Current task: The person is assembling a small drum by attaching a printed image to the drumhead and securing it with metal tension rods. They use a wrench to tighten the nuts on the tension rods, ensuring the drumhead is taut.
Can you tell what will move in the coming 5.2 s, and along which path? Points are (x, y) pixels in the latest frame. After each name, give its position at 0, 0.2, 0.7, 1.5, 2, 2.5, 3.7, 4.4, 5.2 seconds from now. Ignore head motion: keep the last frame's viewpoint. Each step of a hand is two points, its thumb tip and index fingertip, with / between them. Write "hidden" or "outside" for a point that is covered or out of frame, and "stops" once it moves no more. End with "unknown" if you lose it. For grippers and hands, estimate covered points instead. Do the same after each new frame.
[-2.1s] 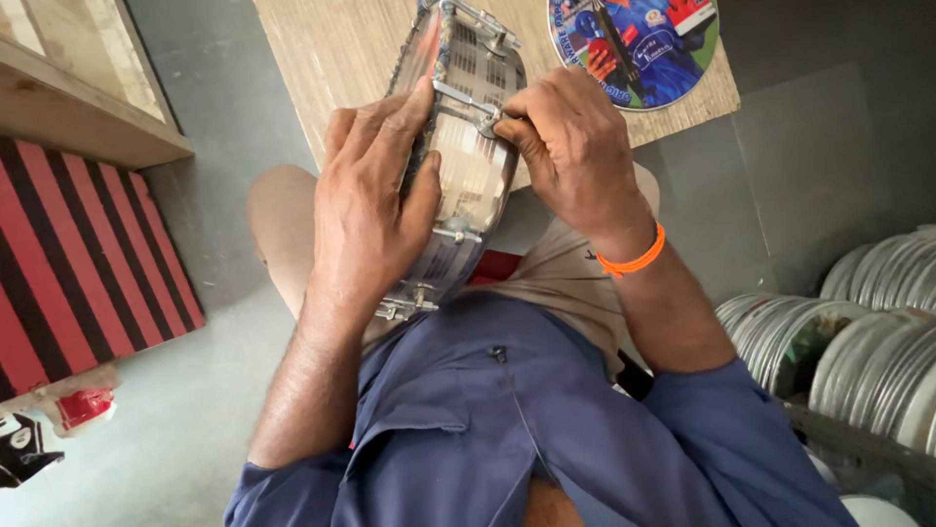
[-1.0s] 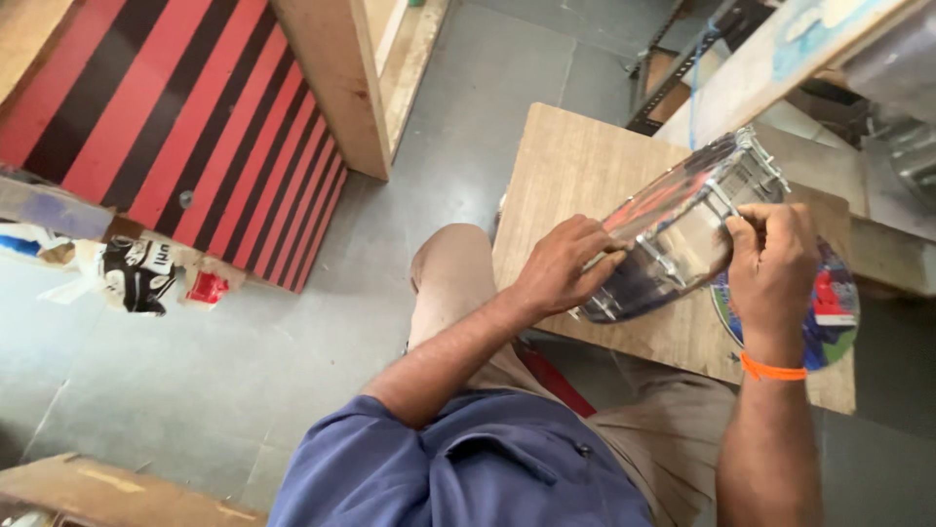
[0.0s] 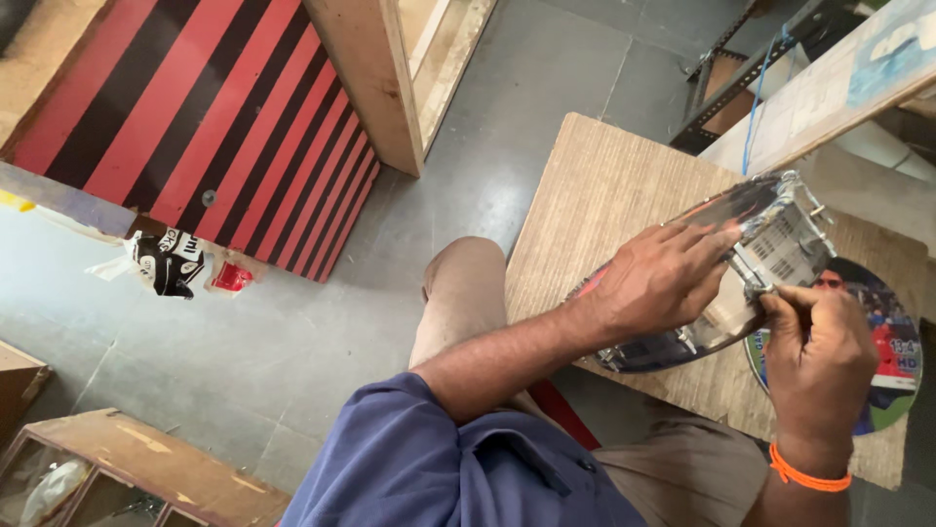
small metal drum with printed drumhead: (705, 274) (698, 276) (706, 284) (719, 315) (721, 330) (726, 333) (733, 339) (709, 328) (743, 315)
left hand: (719, 270)/(732, 229) (715, 274)/(731, 231) (702, 280)/(736, 229) (678, 299)/(719, 262) (678, 314)/(722, 284) (680, 316)/(726, 286) (688, 332)/(738, 305) (724, 298)/(722, 284) (724, 296)/(748, 273)
right hand: (765, 300)/(790, 303) (755, 302)/(778, 304) (759, 305)/(768, 311) (729, 332)/(767, 324) (729, 347)/(767, 340) (731, 348)/(766, 351) (748, 366)/(767, 361) (767, 315)/(788, 315) (758, 326)/(787, 330)

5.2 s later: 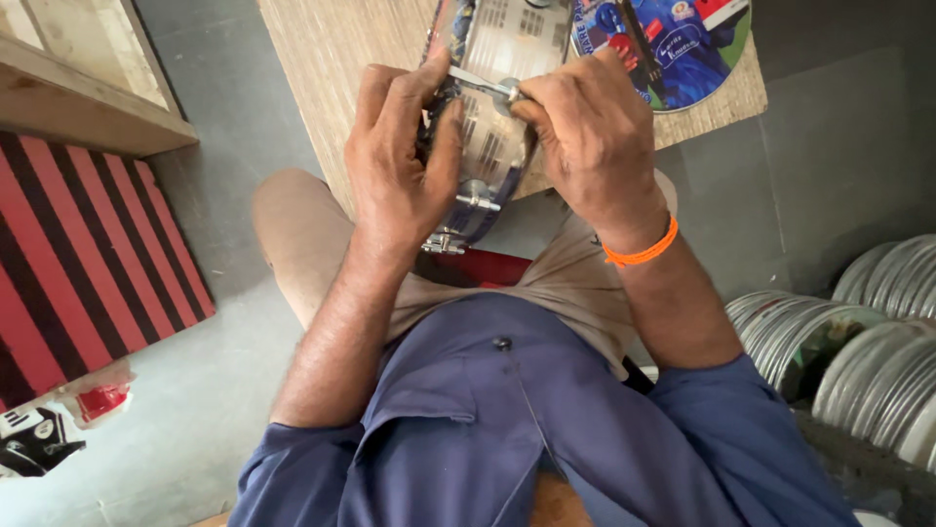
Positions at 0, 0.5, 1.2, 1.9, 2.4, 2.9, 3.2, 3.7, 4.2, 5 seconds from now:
small metal drum with printed drumhead: (483, 110) (489, 111) (487, 130) (460, 153) (465, 158) (465, 160) (474, 154) (493, 141) (505, 153) (490, 178)
left hand: (452, 105)/(439, 63) (449, 108)/(438, 54) (438, 155)/(417, 147) (438, 140)/(393, 154) (458, 163)/(424, 120) (435, 179)/(406, 126) (432, 180)/(411, 120) (442, 180)/(430, 115) (456, 197)/(451, 134) (471, 115)/(441, 113)
right hand: (512, 104)/(529, 88) (514, 101)/(536, 94) (491, 200)/(502, 181) (492, 164)/(516, 141) (507, 154)/(528, 146) (483, 173)/(509, 162) (499, 164)/(517, 138) (511, 155)/(534, 147) (553, 114)/(569, 89) (528, 100)/(547, 91)

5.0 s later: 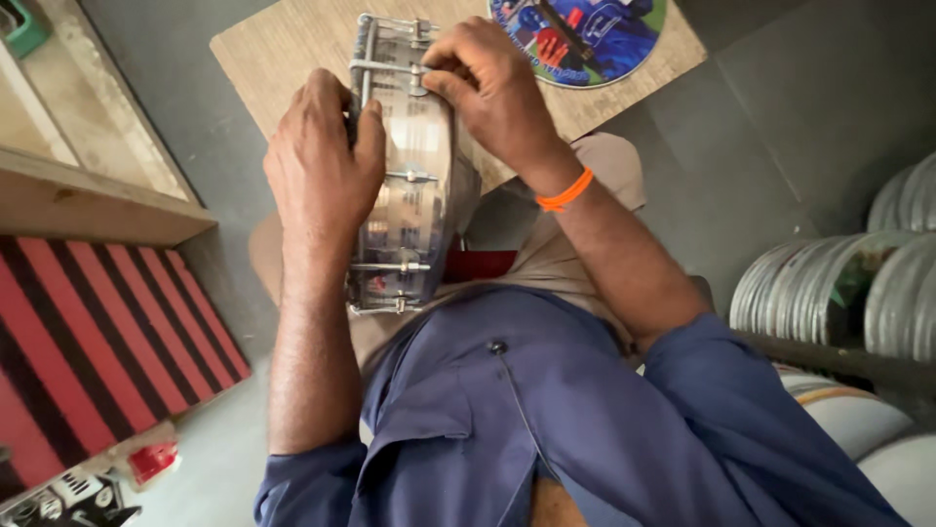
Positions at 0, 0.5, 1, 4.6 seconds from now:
small metal drum with printed drumhead: (407, 161) (415, 162) (389, 116) (492, 167)
left hand: (369, 106)/(340, 110) (382, 103)/(351, 110) (379, 97)/(362, 82) (71, 61)/(61, 62)
right hand: (423, 81)/(437, 67) (434, 74)/(446, 69) (440, 78)/(450, 69) (486, 183)/(486, 164)

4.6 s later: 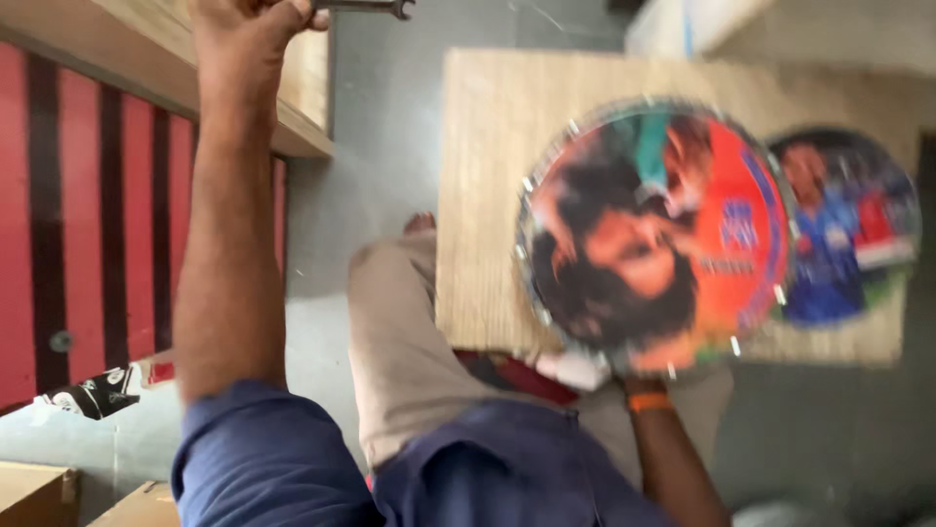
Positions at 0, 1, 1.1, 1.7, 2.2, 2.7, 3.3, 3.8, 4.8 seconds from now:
small metal drum with printed drumhead: (655, 234) (626, 186) (626, 186) (584, 149) (603, 221) (556, 291) (578, 318) (600, 315) (627, 297)
silver open-ended wrench: (351, 6) (726, 323) (746, 330) (739, 351) (772, 353) (832, 399) (700, 339) (888, 294) (712, 355)
left hand: outside (653, 288)/(656, 278) (639, 250)/(644, 242) (642, 198)/(653, 191) (613, 155)/(572, 158) (533, 221)/(518, 176) (583, 259)/(574, 214) (580, 276)/(590, 233) (583, 270)/(597, 228)
right hand: (630, 228)/(641, 208) (733, 334)/(734, 313) (760, 337)/(759, 317) (756, 351)/(779, 325) (801, 360)/(817, 328) (848, 428)/(895, 382) (652, 336)/(669, 354) (906, 301)/(863, 272) (696, 345)/(704, 361)

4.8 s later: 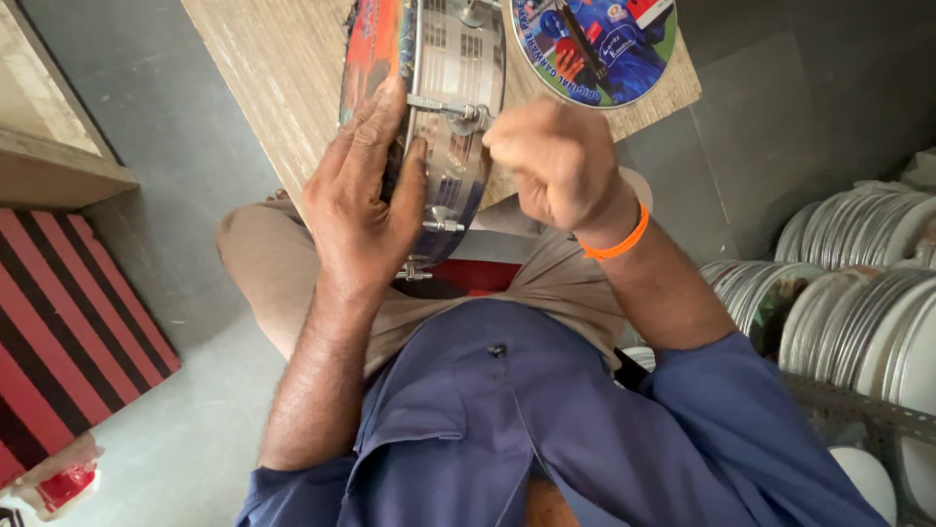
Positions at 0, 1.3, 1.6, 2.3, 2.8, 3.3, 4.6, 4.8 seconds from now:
small metal drum with printed drumhead: (431, 117) (436, 146) (446, 146) (447, 143) (449, 138) (446, 144) (444, 140) (435, 140)
silver open-ended wrench: (512, 138) (575, 87) (587, 94) (553, 85) (541, 145) (540, 82) (533, 143) (506, 88)
left hand: (412, 146)/(393, 84) (422, 66)/(391, 60) (436, 80)/(410, 46) (443, 136)/(418, 92) (436, 138)/(409, 100) (433, 142)/(409, 99) (424, 143)/(396, 100) (420, 158)/(392, 119)
right hand: (502, 141)/(507, 142) (583, 62)/(582, 51) (591, 82)/(607, 60) (550, 61)/(543, 54) (522, 165)/(533, 164) (564, 31)/(557, 31) (509, 156)/(510, 159) (528, 35)/(518, 53)

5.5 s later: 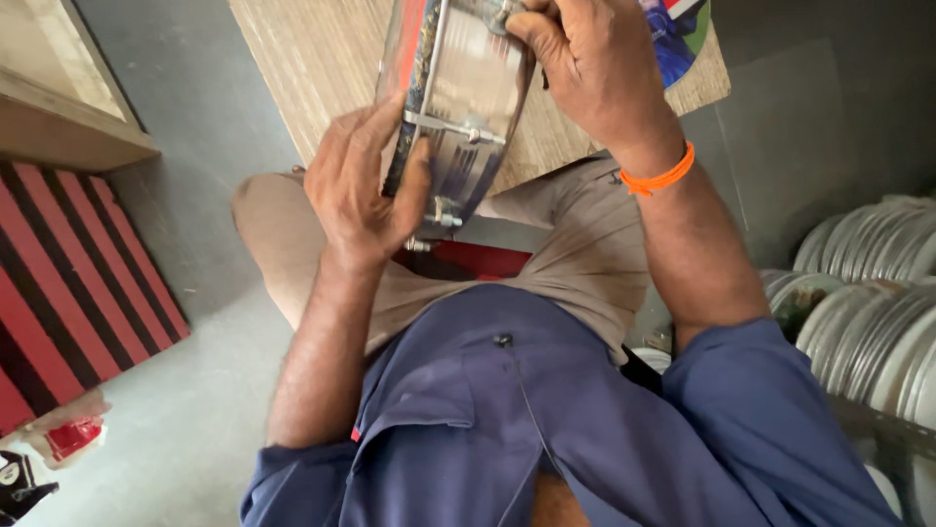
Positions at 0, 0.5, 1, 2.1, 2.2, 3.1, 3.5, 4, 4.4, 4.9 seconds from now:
silver open-ended wrench: (569, 63) (609, 63) (512, 140) (519, 40) (536, 31) (597, 47) (558, 70) (528, 110) (512, 40) (518, 130)
left hand: (421, 138)/(397, 96) (425, 108)/(390, 52) (440, 113)/(397, 58) (430, 119)/(401, 86) (432, 119)/(402, 84) (435, 110)/(406, 77) (440, 108)/(409, 75) (435, 107)/(407, 75) (430, 106)/(401, 76) (438, 108)/(409, 75)
right hand: (515, 18)/(537, 15) (608, 69)/(610, 44) (500, 161)/(491, 182) outside/(529, 11) outside/(546, 8) (572, 49)/(565, 63) (535, 78)/(531, 78) (530, 113)/(528, 105) outside/(536, 29) (500, 143)/(505, 152)

